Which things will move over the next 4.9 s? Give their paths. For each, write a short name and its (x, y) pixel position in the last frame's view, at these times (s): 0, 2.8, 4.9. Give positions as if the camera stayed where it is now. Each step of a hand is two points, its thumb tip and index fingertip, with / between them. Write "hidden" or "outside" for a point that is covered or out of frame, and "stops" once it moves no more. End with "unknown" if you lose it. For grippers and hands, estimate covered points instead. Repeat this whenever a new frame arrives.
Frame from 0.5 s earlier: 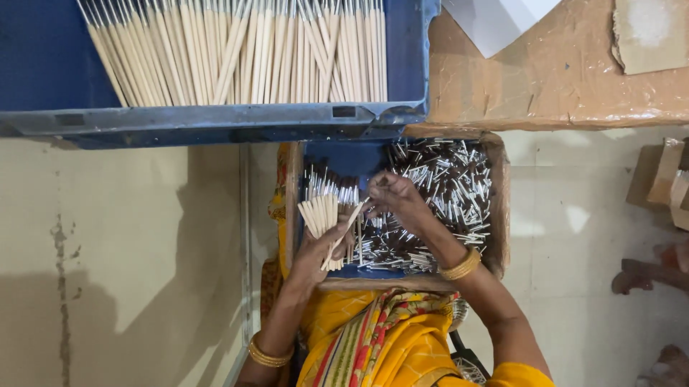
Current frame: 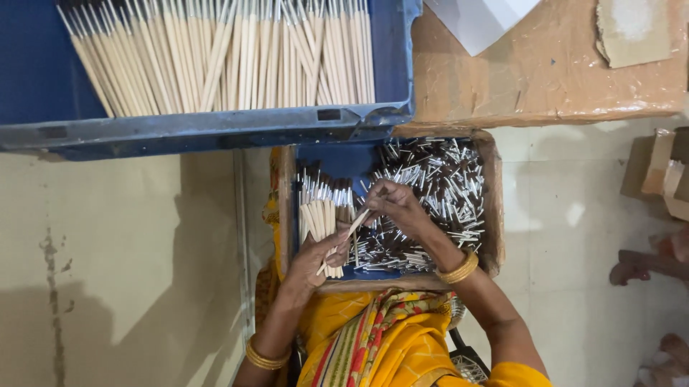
bundle of wooden brush handles: (321, 229) (260, 214) hidden
left hand: (343, 233)/(347, 231) (281, 224)/(276, 217) unknown
right hand: (370, 200)/(368, 204) (369, 200)/(367, 199) outside

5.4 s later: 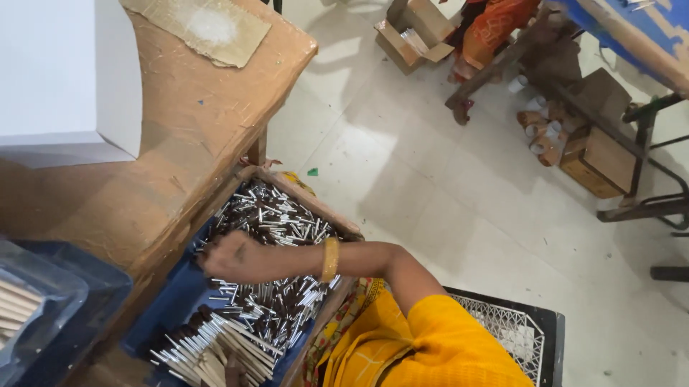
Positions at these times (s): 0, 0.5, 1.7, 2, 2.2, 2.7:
bundle of wooden brush handles: hidden (219, 372) (218, 374) (229, 363) (253, 353) (231, 362)
wooden brush handle: hidden hidden (230, 333) (240, 328) (240, 323) hidden
right hand: (206, 275)/(220, 269) (247, 262)/(239, 258) (223, 293)/(221, 296) (228, 301)/(233, 304) (228, 305)/(237, 306) (213, 294)/(206, 290)

